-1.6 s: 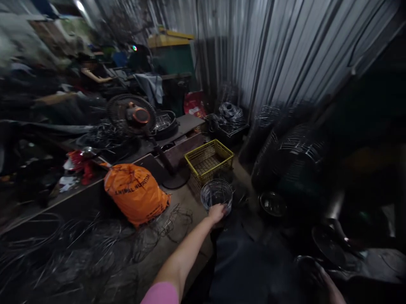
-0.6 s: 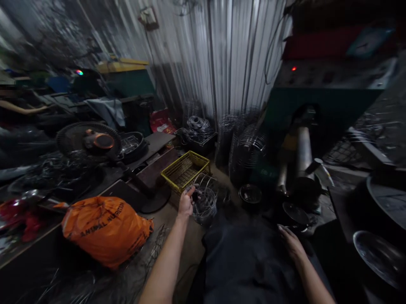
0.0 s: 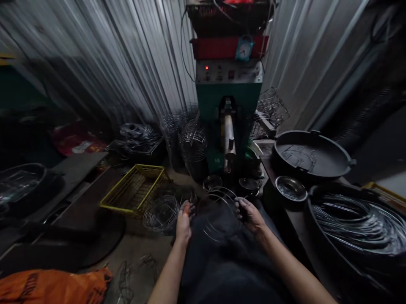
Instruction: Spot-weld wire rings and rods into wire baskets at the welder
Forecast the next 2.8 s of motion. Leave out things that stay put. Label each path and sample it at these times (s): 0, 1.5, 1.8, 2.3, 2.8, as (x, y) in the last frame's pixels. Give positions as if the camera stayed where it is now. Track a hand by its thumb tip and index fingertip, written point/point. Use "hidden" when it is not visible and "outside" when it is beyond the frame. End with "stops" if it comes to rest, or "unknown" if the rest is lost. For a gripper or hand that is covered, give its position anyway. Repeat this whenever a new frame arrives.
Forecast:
round wire basket frame: (221, 214) (239, 224) (231, 226) (220, 213) (221, 214)
curved wire rod handle: hidden hidden (378, 189) (244, 202) (236, 218)
left hand: (190, 204)/(190, 201) (244, 226)/(236, 215) (234, 219)/(229, 210) (206, 196)/(218, 195) (226, 208)/(219, 198)
right hand: (241, 201)/(237, 199) outside (401, 193)/(391, 190) (264, 203)/(259, 200) (244, 210)/(241, 212)

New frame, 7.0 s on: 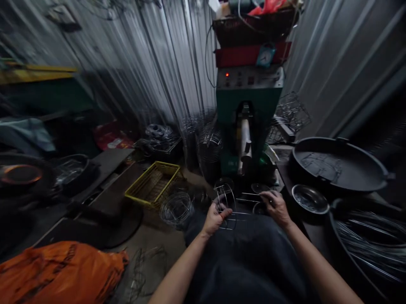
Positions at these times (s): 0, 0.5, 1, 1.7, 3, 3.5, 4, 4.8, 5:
round wire basket frame: (225, 205) (231, 197) (233, 188) (234, 184) stops
curved wire rod handle: (247, 203) (248, 199) (250, 189) (250, 185) (250, 183) (253, 182) (250, 186) (250, 183) (250, 182)
left hand: (231, 209)/(224, 195) (238, 201)/(231, 187) (239, 190)/(234, 179) (239, 187)/(234, 176) (239, 184)/(234, 174) (239, 184)/(234, 175) (236, 178)/(234, 174) (237, 174)/(235, 172) (236, 173)/(235, 171)
right hand: (262, 196)/(259, 195) (258, 192)/(255, 192) (259, 182)/(257, 182) (259, 179)/(256, 179) (258, 177)/(256, 178) (252, 187)/(251, 181) (257, 182)/(255, 182) (257, 179)/(256, 179) (257, 178)/(256, 178)

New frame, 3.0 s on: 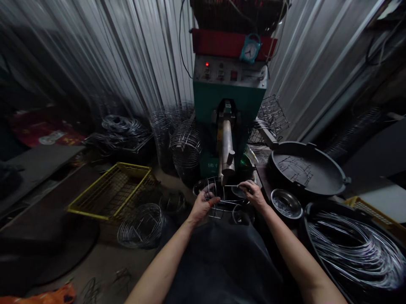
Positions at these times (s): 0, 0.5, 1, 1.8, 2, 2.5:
left hand: (219, 198)/(214, 184) (219, 198)/(214, 185) (216, 191)/(214, 184) (217, 185)/(215, 181) stops
right hand: (241, 187)/(238, 187) (234, 200)/(233, 193) (239, 194)/(238, 193) (240, 189)/(238, 190) stops

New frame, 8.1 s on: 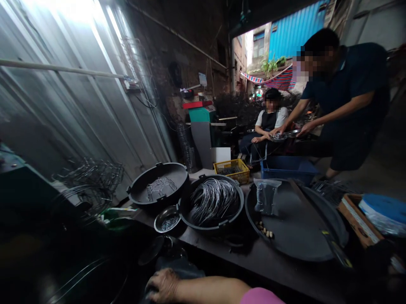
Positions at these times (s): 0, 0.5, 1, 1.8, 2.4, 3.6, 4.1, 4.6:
curved wire rod handle: (81, 279) (81, 279) (81, 279) (67, 292) (58, 291) outside outside outside
right hand: (146, 301)/(144, 291) outside/(142, 294) (138, 297)/(137, 294) (132, 295)/(132, 291) (127, 302)/(126, 300) outside outside outside

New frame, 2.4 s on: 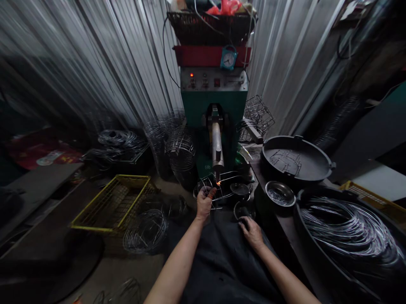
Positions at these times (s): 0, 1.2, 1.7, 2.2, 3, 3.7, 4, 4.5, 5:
round wire basket frame: (211, 191) (212, 253) (209, 239) (206, 234) (204, 235) (210, 222) (212, 212) (211, 201) (212, 195)
curved wire rod handle: (231, 184) (234, 222) (232, 214) (227, 209) (228, 211) (227, 208) (227, 201) (226, 193) (226, 187)
left hand: (215, 189)/(212, 191) (189, 229)/(203, 230) (219, 257)/(213, 230) (208, 238)/(204, 222) (198, 237)/(198, 222) (212, 221)/(205, 206) (215, 212)/(209, 199) (216, 200)/(210, 192) (215, 192)/(208, 185)
right hand: (241, 223)/(239, 220) (236, 294)/(234, 286) (226, 269)/(225, 264) (228, 235)/(226, 233) (242, 204)/(245, 209) (227, 205)/(230, 205) (231, 195)/(234, 196) (229, 187)/(232, 188) (228, 180)/(230, 181)

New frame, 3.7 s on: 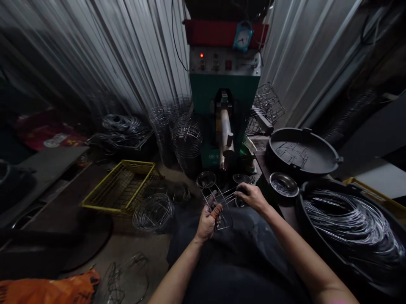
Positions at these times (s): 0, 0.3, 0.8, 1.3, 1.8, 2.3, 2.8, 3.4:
round wire basket frame: (216, 207) (219, 197) (217, 186) (218, 180) stops
curved wire rod handle: (233, 194) (233, 188) (232, 180) (232, 174) (232, 174) (233, 172) stops
left hand: (220, 205)/(212, 191) (224, 196)/(216, 185) (224, 186)/(217, 179) (223, 179)/(215, 172) (223, 177)/(215, 171) (223, 174)/(216, 169) (223, 173)/(218, 168) (223, 173)/(219, 168)
right hand: (235, 192)/(237, 192) (239, 182)/(241, 183) (236, 175)/(239, 176) (235, 168)/(237, 169) (235, 167)/(237, 168) (235, 165)/(237, 167) (234, 166)/(236, 166) (235, 173)/(237, 174)

